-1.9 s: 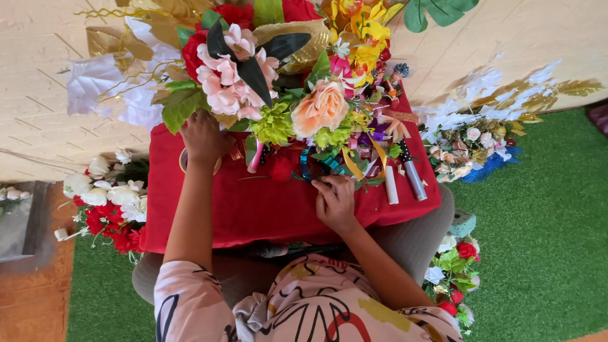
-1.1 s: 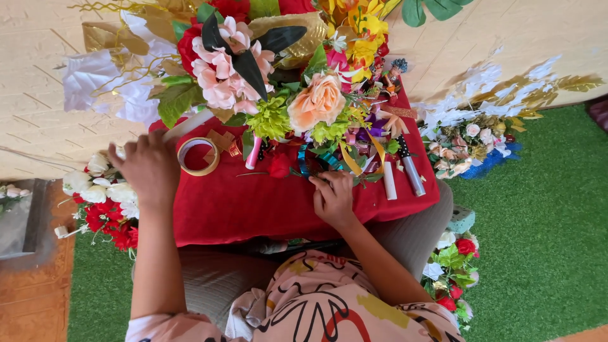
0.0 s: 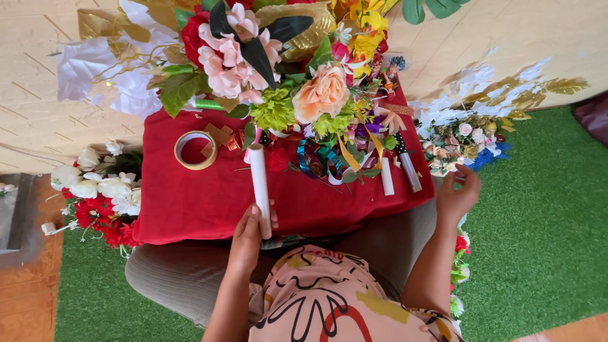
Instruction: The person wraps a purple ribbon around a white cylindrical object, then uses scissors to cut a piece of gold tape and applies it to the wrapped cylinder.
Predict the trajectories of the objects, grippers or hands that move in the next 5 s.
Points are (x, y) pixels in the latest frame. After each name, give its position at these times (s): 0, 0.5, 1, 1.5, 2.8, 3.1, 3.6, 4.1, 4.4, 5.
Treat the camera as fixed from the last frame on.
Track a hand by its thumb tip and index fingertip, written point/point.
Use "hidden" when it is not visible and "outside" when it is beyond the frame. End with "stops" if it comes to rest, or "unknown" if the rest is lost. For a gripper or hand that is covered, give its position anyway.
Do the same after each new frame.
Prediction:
long white tube: (260, 191) (258, 182) (264, 186) (249, 187) (272, 191) (275, 191) (262, 193) (261, 190) (261, 191) (249, 190)
shiny teal ribbon: (314, 158) (314, 158) (314, 158) (317, 152) (320, 169) (305, 182) (291, 187) (286, 186) (287, 185) (353, 171)
thin dark navy ribbon: hidden hidden hidden hidden (315, 172) (300, 179) (299, 209) (309, 199) stops
left hand: (253, 207)/(272, 203) (260, 206)/(260, 200) (256, 202)/(271, 202) (245, 205)/(262, 203) (264, 207)/(282, 209) (267, 207)/(284, 213) (254, 209)/(272, 209) (258, 209)/(273, 208) (258, 211)/(274, 208) (248, 209)/(265, 206)
right hand: (453, 174)/(458, 167) (411, 169)/(412, 165) (354, 164)/(354, 159) (293, 185)/(289, 177) (324, 187)/(325, 183) (298, 217)/(295, 217) (294, 223)/(294, 222) (307, 201)/(300, 190) (289, 204)/(280, 191) (373, 141)/(377, 144)

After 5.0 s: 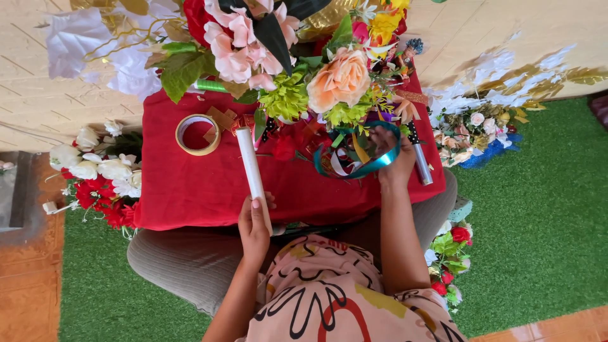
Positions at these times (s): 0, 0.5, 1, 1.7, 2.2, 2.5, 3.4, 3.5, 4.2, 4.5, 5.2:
long white tube: (254, 181) (256, 181) (256, 181) (253, 181) (254, 181) (258, 180) (285, 183) (291, 185) (324, 203) (326, 204) (330, 208)
purple ribbon: (382, 115) (382, 115) (382, 115) (382, 115) (375, 117) (424, 109) (517, 221) (485, 213) (360, 194) (366, 191) (373, 186)
shiny teal ribbon: (364, 163) (343, 141) (343, 141) hidden hidden hidden hidden hidden hidden hidden hidden
left hand: (253, 201)/(270, 197) (255, 200)/(271, 197) (256, 200)/(272, 195) (252, 201)/(268, 195) (254, 200)/(269, 195) (257, 201)/(271, 196) (282, 209)/(295, 204) (288, 211)/(299, 206) (317, 226)/(309, 213) (319, 230)/(311, 215) (323, 232)/(312, 218)
right hand: (385, 131)/(389, 133) (391, 139)/(394, 130) (294, 167)/(287, 153) (392, 119)/(386, 119) (389, 116)/(390, 109) (454, 111)/(456, 108) (560, 227)/(552, 215) (505, 212)/(504, 202) (362, 202)/(367, 178) (367, 196)/(369, 175) (374, 191)/(377, 169)

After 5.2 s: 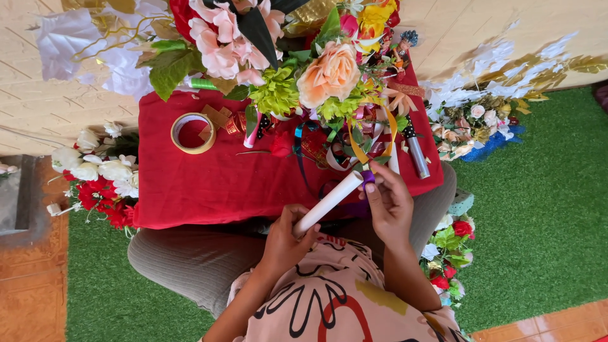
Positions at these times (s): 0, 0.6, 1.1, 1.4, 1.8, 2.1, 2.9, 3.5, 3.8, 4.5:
long white tube: (328, 203) (326, 209) (321, 208) (319, 208) (320, 198) (315, 175) (337, 157) (343, 168) (339, 161) (344, 168)
purple ribbon: (367, 181) (359, 208) (351, 192) (355, 190) (352, 190) (360, 179) (358, 161) (343, 172) (343, 171) (348, 173)
left hand: (320, 228)/(310, 214) (318, 228)/(309, 207) (321, 216)/(322, 220) (325, 219)/(322, 216) (326, 207)/(323, 197) (320, 180)/(325, 173) (341, 158)/(346, 153) (344, 172)/(351, 162) (339, 164)/(346, 159) (340, 170)/(346, 166)
right hand: (371, 186)/(374, 164) (359, 197)/(359, 193) (353, 198)/(359, 173) (352, 188)/(352, 182) (350, 184)/(350, 183) (361, 168)/(364, 167) (362, 152)/(365, 151) (354, 177)/(345, 166) (352, 172)/(345, 163) (352, 169)/(357, 164)

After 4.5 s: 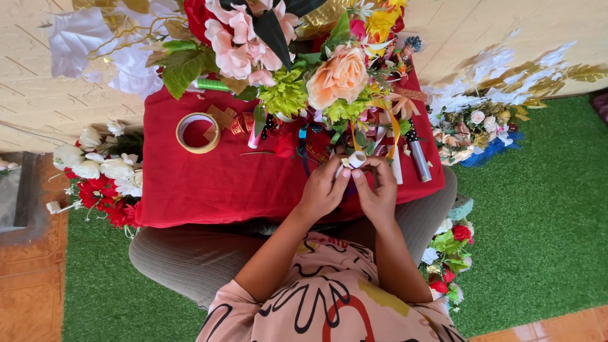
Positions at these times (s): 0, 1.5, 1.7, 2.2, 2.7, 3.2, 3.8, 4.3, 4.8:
long white tube: (348, 168) (338, 185) (338, 186) (338, 186) (338, 186) (339, 188) stops
purple ribbon: (351, 173) (361, 180) (361, 180) (359, 178) (359, 178) (361, 181) (360, 181) (361, 183) (362, 187)
left hand: (343, 169)/(349, 166) (357, 181)/(357, 169) (358, 181)/(359, 167) (358, 181)/(359, 164) (359, 181)/(360, 164) (358, 183)/(364, 162) (354, 186)/(344, 164) (358, 185)/(361, 166) (360, 199)/(353, 158)
right hand: (356, 169)/(360, 164) (367, 171)/(368, 166) (367, 171)/(368, 165) (366, 172)/(368, 167) (366, 173)/(368, 168) (367, 175)/(370, 172) (365, 177)/(368, 174) (366, 178)/(368, 175) (366, 182)/(365, 181)

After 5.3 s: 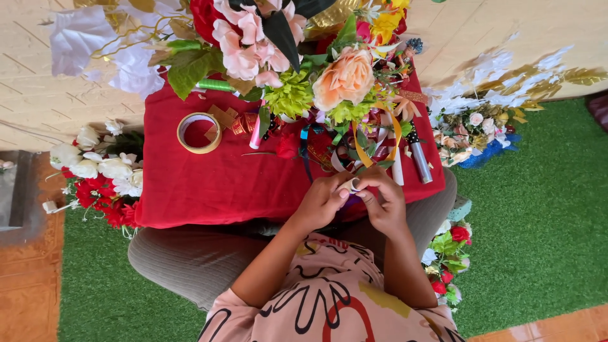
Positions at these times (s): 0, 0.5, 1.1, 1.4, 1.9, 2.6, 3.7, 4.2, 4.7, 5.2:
long white tube: (342, 191) (343, 191) (344, 191) (344, 191) (344, 197) (340, 198) (336, 219) (337, 220) (337, 220) (343, 201)
purple ribbon: (352, 196) (351, 199) (352, 196) (352, 196) (352, 195) (352, 196) (355, 205) (354, 214) (352, 216) (366, 193)
left hand: (348, 186)/(359, 183) (348, 185)/(351, 194) (353, 186)/(352, 199) (354, 184)/(352, 199) (353, 183)/(348, 203) (349, 176)/(347, 200) (353, 188)/(350, 224) (358, 200)/(346, 229) (358, 201)/(347, 233) (358, 209)/(351, 188)
right hand: (357, 189)/(356, 189) (359, 189)/(358, 189) (356, 190)/(354, 190) (357, 190)/(356, 190) (358, 191)/(356, 191) (360, 189)/(363, 183) (367, 196)/(363, 189) (367, 207)/(364, 212) (364, 208)/(361, 215) (376, 190)/(373, 192)

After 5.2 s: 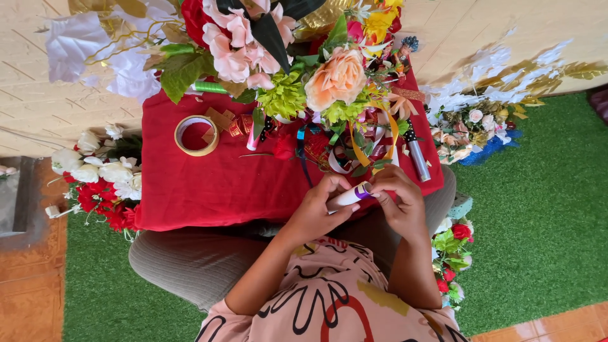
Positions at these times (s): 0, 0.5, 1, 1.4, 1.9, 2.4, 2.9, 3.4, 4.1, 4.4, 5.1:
long white tube: (340, 200) (338, 198) (339, 197) (337, 199) (335, 199) (333, 204) (332, 206) (328, 215) (326, 215) (325, 215) (324, 209)
purple ribbon: (362, 192) (359, 190) (356, 188) (355, 186) (353, 185) (352, 185) (354, 186) (351, 187) (349, 185) stops
left hand: (355, 208)/(348, 187) (350, 200)/(347, 181) (343, 193)/(351, 185) (351, 204)/(345, 182) (345, 196)/(346, 181) (338, 190)/(349, 184) (338, 190)/(348, 183) (339, 195)/(349, 190) (346, 197)/(348, 183) (343, 197)/(346, 184) (332, 187)/(340, 174)
right hand: (372, 189)/(369, 191) (367, 188)/(370, 181) (366, 186)/(367, 184) (364, 185)/(366, 183) (362, 187)/(365, 186) (360, 186)/(363, 186) (365, 188)/(366, 189) (361, 186)/(362, 187) (357, 186)/(361, 188) (355, 188)/(359, 188) (352, 187)/(356, 184)

